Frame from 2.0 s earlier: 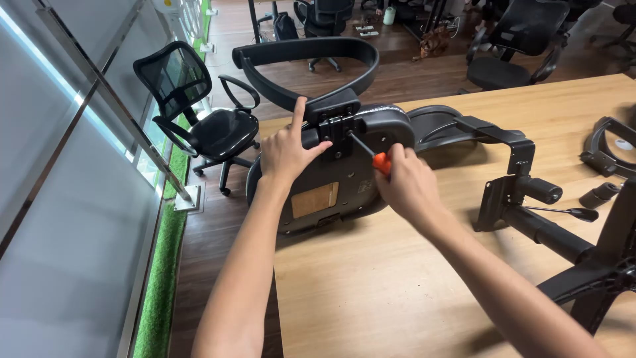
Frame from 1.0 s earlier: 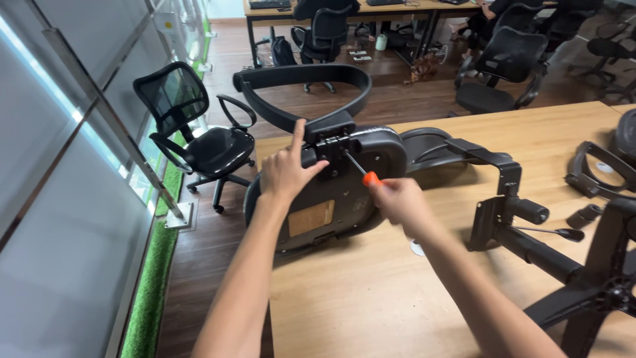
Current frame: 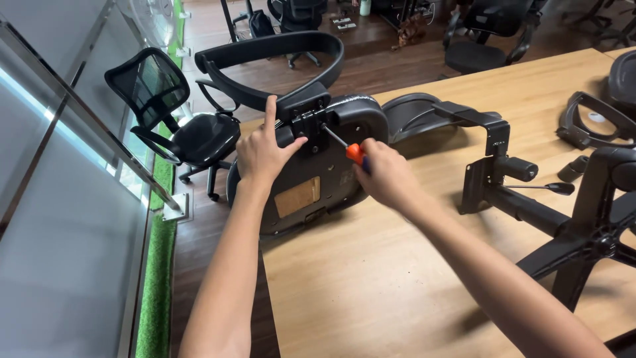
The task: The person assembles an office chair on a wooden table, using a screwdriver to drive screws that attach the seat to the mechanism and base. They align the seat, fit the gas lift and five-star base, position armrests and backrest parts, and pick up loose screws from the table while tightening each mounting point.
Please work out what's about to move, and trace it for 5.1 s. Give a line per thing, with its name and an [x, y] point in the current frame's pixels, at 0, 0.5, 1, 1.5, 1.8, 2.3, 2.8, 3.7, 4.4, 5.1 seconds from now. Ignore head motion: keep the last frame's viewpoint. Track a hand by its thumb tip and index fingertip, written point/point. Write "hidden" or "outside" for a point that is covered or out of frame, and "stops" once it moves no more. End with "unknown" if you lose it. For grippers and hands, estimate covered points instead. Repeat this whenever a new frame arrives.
orange and blue screwdriver: [355, 153] [354, 153] [356, 156] [351, 159] [354, 156] [377, 177] [439, 186] [423, 285] [400, 303] [409, 311]
black chair seat with armrests: [312, 169] [309, 169] [312, 172] [312, 175] [313, 171] [315, 175] [335, 224] [321, 246] [310, 233] [310, 245]
left hand: [306, 141]/[270, 94] [307, 140]/[271, 93] [308, 144]/[272, 98] [308, 146]/[273, 100] [307, 142]/[272, 96] [313, 168]/[281, 121] [345, 254]/[330, 219] [324, 341]/[316, 307] [315, 332]/[296, 318] [413, 327]/[411, 312]
right hand: [351, 161]/[364, 152] [357, 150]/[354, 162] [355, 150]/[355, 166] [345, 158]/[360, 173] [355, 144]/[350, 169] [366, 179]/[384, 193] [409, 187]/[420, 187] [405, 293]/[398, 288] [397, 332]/[394, 302] [407, 324]/[418, 311]

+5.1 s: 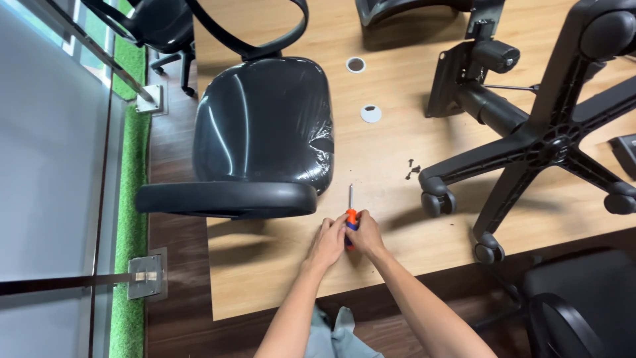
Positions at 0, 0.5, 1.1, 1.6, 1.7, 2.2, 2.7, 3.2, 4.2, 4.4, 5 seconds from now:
five-star chair base with gas lift and backrest: [485, 104] [485, 104] [485, 104] [485, 104] [490, 118] [483, 120] [491, 115] [492, 121] [542, 74] [569, 77] [597, 96]
left hand: [344, 228]/[347, 215] [356, 174]/[368, 173] [482, 100]/[480, 101] [510, 130]/[514, 121] [519, 121]/[521, 120] [473, 49]/[463, 53] [486, 8]/[485, 20] [489, 17]/[484, 14] outside outside outside
right hand: [344, 227]/[358, 217] [364, 189]/[368, 175] [569, 145]/[560, 144] [627, 140]/[616, 145] [627, 138]/[613, 144] [606, 132]/[594, 126] [613, 129]/[604, 122] [613, 142]/[597, 139] outside/[622, 132] outside/[617, 151] [628, 174]/[588, 165]

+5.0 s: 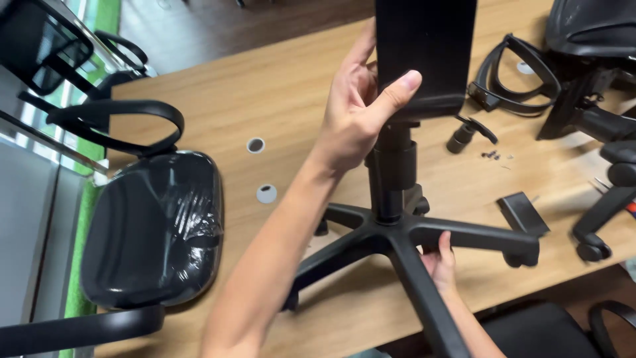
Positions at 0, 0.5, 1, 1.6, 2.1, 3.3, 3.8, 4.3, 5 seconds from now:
five-star chair base with gas lift and backrest: [392, 164] [363, 173] [352, 174] [321, 177] [313, 166] [316, 156] [310, 146] [307, 144] [302, 149]
left hand: [415, 86]/[393, 8] [349, 153]/[340, 108] [315, 207]/[306, 176] [224, 233]/[232, 213] [214, 189]/[218, 170] [282, 129]/[282, 124] [267, 114]/[270, 123] [258, 99]/[270, 106] [157, 141]/[168, 143]
right hand: [449, 232]/[426, 222] [409, 225]/[388, 217] [392, 210]/[384, 206] [366, 211]/[362, 208] [355, 203]/[347, 206] [315, 172]/[307, 144] [321, 110]/[334, 95] [318, 114]/[335, 105] [265, 124]/[276, 107]

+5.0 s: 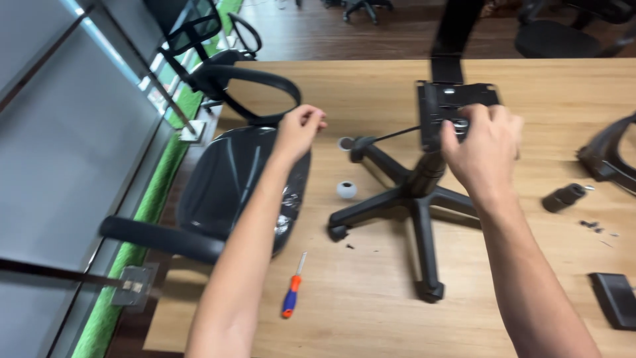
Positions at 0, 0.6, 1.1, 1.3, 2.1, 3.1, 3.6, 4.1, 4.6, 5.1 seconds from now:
black chair seat with armrests: [238, 191] [231, 185] [232, 176] [244, 172] [251, 170] [198, 169] [258, 203] [431, 165] [480, 141] [487, 131]
five-star chair base with gas lift and backrest: [432, 159] [444, 147] stops
left hand: [320, 112]/[324, 116] [159, 186]/[161, 185] [202, 219]/[199, 218] [242, 230]/[246, 214] [160, 107]/[151, 88] outside/[20, 92] outside [70, 11]/[133, 15] outside outside/[371, 13]
right hand: [448, 126]/[466, 114] [188, 264]/[176, 215] [226, 237]/[210, 211] [284, 217]/[266, 193] [289, 178]/[295, 181] [275, 184]/[287, 177] outside/[576, 184] outside outside outside

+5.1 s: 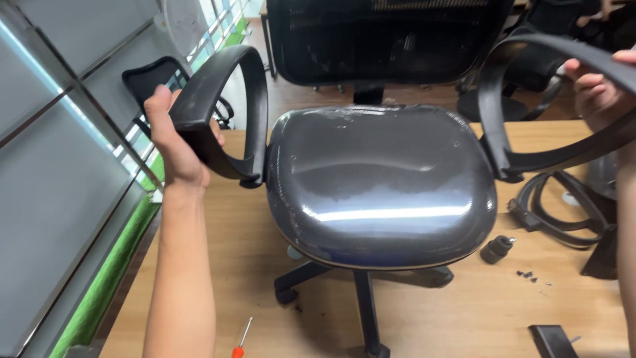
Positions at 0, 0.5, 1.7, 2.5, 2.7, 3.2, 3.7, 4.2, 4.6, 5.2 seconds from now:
black chair seat with armrests: [382, 187] [384, 182] [370, 172] [381, 180] [373, 180] [363, 183] [358, 183] [369, 177] [361, 185] [350, 175]
left hand: [161, 92]/[207, 101] [160, 117]/[208, 117] [260, 207]/[277, 200] [352, 258]/[352, 258] [354, 259]/[355, 256] [361, 250]/[365, 249] [357, 249]/[358, 253] [351, 248]/[350, 241] [345, 249]/[345, 243] [356, 241]/[357, 241]
right hand: [623, 56]/[579, 62] outside/[592, 137] [540, 298]/[525, 288] [447, 292]/[442, 284] [443, 294]/[441, 286] [454, 298]/[450, 290] [466, 304]/[463, 296] [448, 296]/[445, 290] [445, 285]/[424, 268] [468, 292]/[453, 285]

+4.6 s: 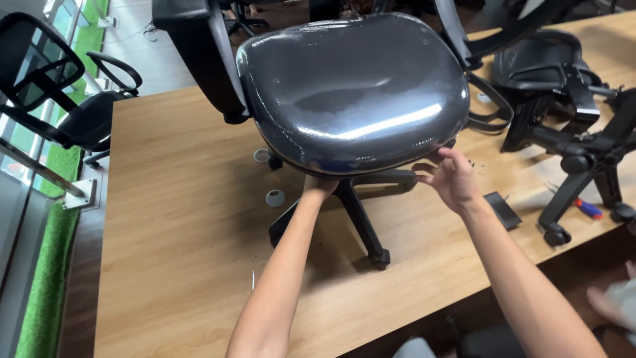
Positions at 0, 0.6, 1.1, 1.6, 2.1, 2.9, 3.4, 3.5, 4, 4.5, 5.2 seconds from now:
black chair seat with armrests: [353, 94] [335, 95] [358, 102] [361, 97] [360, 101] [364, 88] [368, 127] [368, 127] [368, 127] [368, 127] [350, 111]
five-star chair base with gas lift and backrest: [344, 179] [344, 179] [344, 179] [344, 179] [344, 179] [344, 179] [344, 179] [344, 179] [344, 179] [350, 170] [353, 167]
left hand: [349, 157]/[346, 154] [352, 153]/[352, 155] [372, 158]/[365, 152] [360, 144]/[360, 146] [354, 155]/[354, 148] [352, 137]/[354, 141] [322, 174]/[320, 167] [310, 183]/[311, 172] [327, 187]/[314, 174] [340, 189]/[314, 184] [352, 148]/[329, 143]
right hand: [443, 147]/[421, 145] [457, 151]/[443, 155] [451, 152]/[439, 164] [454, 149]/[439, 159] [456, 146]/[442, 160] [441, 149]/[430, 150] [363, 171]/[358, 163] [360, 170]/[356, 159] [350, 157]/[357, 140] [329, 155]/[337, 128] [413, 138]/[450, 120]

